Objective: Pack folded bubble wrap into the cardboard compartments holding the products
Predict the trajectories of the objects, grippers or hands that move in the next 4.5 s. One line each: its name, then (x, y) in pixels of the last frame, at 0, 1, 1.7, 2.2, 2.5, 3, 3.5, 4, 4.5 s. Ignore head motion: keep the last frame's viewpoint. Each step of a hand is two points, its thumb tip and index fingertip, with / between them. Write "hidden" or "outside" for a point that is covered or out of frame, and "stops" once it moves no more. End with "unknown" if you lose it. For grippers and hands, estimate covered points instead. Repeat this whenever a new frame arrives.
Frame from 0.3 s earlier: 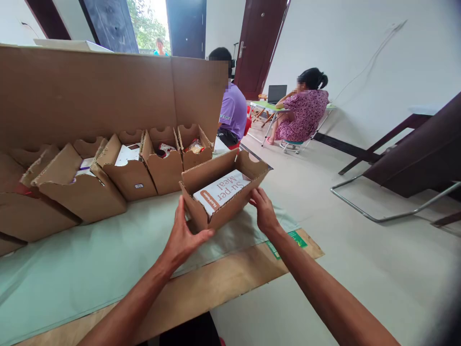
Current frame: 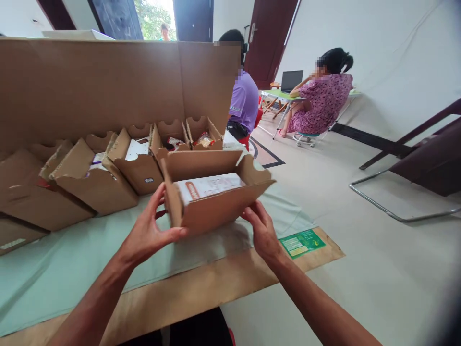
cardboard bin with white meal carton: (215, 195) (211, 204) (212, 188) (209, 185) (209, 189) (208, 188) (212, 188) (212, 187) (209, 181)
white Super Meal carton: (209, 187) (209, 187) (209, 187) (209, 187) (202, 177) (201, 177) (204, 175) (201, 168) (201, 168)
left hand: (194, 226)/(171, 181) (158, 242)/(151, 193) (174, 219)/(161, 177) (176, 217)/(162, 176) (178, 215)/(163, 176) (178, 216)/(164, 178) (178, 216)/(163, 179) (178, 215)/(163, 178) (182, 209)/(166, 173)
right hand: (249, 207)/(244, 197) (229, 230)/(238, 205) (226, 206)/(233, 190) (212, 170)/(200, 159) (213, 182)/(191, 169) (213, 188)/(193, 175) (217, 182)/(196, 172) (239, 149)/(240, 142) (242, 157)/(231, 166)

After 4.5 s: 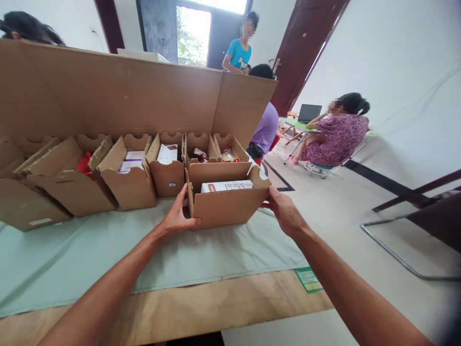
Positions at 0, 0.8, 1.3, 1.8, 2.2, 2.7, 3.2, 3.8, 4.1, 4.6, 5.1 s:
bubble wrap sheet: hidden hidden outside outside (121, 287) (132, 324) (152, 290) (146, 287) (146, 254) (152, 248) (150, 250)
left hand: (202, 220)/(189, 183) (114, 237)/(112, 211) outside outside (117, 317)/(124, 306) (108, 310)/(122, 301) (139, 236)/(140, 215) (131, 324)/(146, 306) (140, 270)/(144, 261) (143, 260)/(143, 252) (131, 281)/(141, 275)

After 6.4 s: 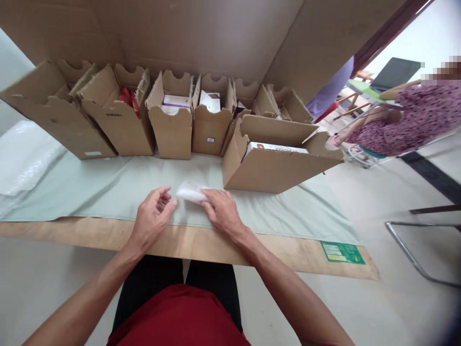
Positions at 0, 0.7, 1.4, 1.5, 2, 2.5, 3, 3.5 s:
cardboard bin with white meal carton: (276, 157) (276, 157) (276, 157) (276, 157) (276, 157) (276, 157) (276, 157) (285, 170)
bubble wrap sheet: (192, 193) (212, 240) (273, 137) (267, 131) (247, 146) hidden hidden hidden
left hand: (178, 199)/(173, 189) (204, 237)/(215, 227) (245, 155)/(255, 154) (246, 155)/(255, 153) (245, 153)/(250, 156) (229, 165)/(234, 145) (239, 180)/(230, 153) unknown
right hand: (203, 203)/(197, 194) (218, 241)/(210, 220) (279, 126)/(282, 128) (265, 127)/(265, 126) (245, 145)/(242, 145) (302, 130)/(294, 133) (311, 179)/(314, 168) (292, 189)/(293, 181)

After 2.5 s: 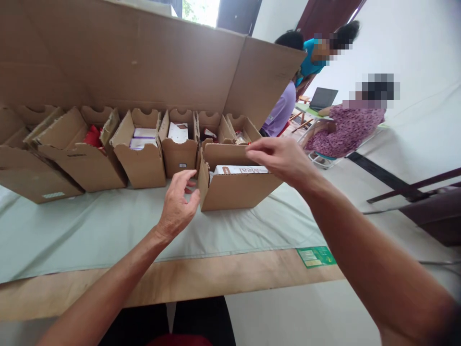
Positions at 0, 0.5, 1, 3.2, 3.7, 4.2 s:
cardboard bin with white meal carton: (239, 180) (239, 180) (241, 189) (291, 175) (273, 163) (266, 153)
left hand: (195, 191)/(197, 172) (209, 203)/(198, 177) unknown
right hand: (249, 155)/(244, 158) (269, 193)/(272, 181) (255, 205)/(257, 195) unknown

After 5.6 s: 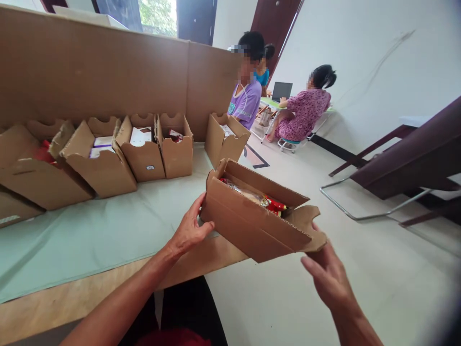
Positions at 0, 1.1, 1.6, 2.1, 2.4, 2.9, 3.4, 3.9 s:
cardboard bin with red and gold snack packets: (259, 213) (188, 169) (177, 171) (156, 175) stops
bubble wrap sheet: hidden hidden outside outside (117, 243) (132, 239) (128, 254) (125, 277)
left hand: (211, 220)/(207, 190) (13, 245)/(12, 228) outside outside (139, 280)/(132, 279) (135, 266)/(119, 246) (121, 274)/(127, 260) (124, 274)/(132, 266)
right hand: (296, 248)/(304, 218) (195, 202)/(198, 193) unknown

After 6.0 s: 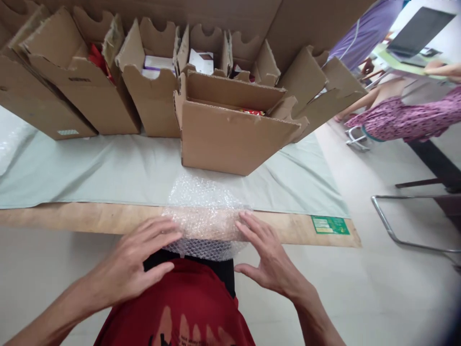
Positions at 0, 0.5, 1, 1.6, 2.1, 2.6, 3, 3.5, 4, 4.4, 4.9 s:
bubble wrap sheet: (207, 216) (204, 216) (213, 210) (210, 205) (208, 211) (186, 209) (184, 196) (180, 194) (184, 205) (182, 202) (186, 220)
left hand: (172, 265)/(185, 249) (162, 237)/(186, 225) (178, 214)/(177, 215) (178, 197)/(177, 185) (172, 192)/(175, 180) (185, 249)/(198, 231) (172, 214)/(174, 202) (167, 203)/(162, 184) (168, 210)/(172, 204) (169, 198)/(170, 188) (186, 214)/(190, 206)
right hand: (234, 253)/(235, 222) (240, 241)/(232, 228) (239, 238)/(247, 219) (246, 215)/(248, 218) (236, 214)/(240, 219) (211, 227)/(207, 211) (207, 221)/(208, 198) (189, 220)/(183, 205) (190, 212)/(187, 203) (188, 203)/(187, 193) (199, 220)/(202, 204)

